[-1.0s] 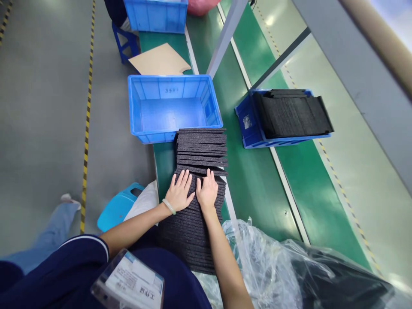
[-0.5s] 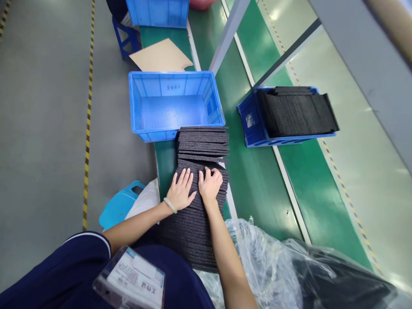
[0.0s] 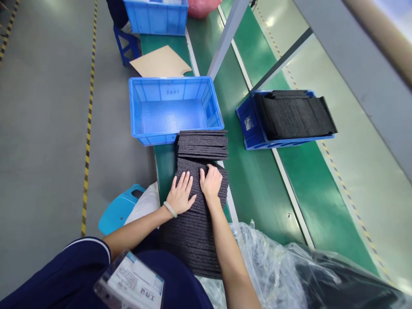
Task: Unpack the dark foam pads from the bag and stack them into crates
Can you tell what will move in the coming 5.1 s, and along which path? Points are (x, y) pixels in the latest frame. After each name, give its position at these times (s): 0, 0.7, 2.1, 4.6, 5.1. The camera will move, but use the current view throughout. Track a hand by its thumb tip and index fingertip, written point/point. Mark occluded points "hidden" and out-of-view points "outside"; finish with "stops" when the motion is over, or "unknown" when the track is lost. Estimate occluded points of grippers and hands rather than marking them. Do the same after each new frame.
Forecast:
stack of dark foam pads: (198, 207) (198, 206) (200, 203) (225, 164) (199, 84)
right hand: (202, 167)/(207, 162) (201, 159)/(205, 161) (204, 147)/(211, 140) unknown

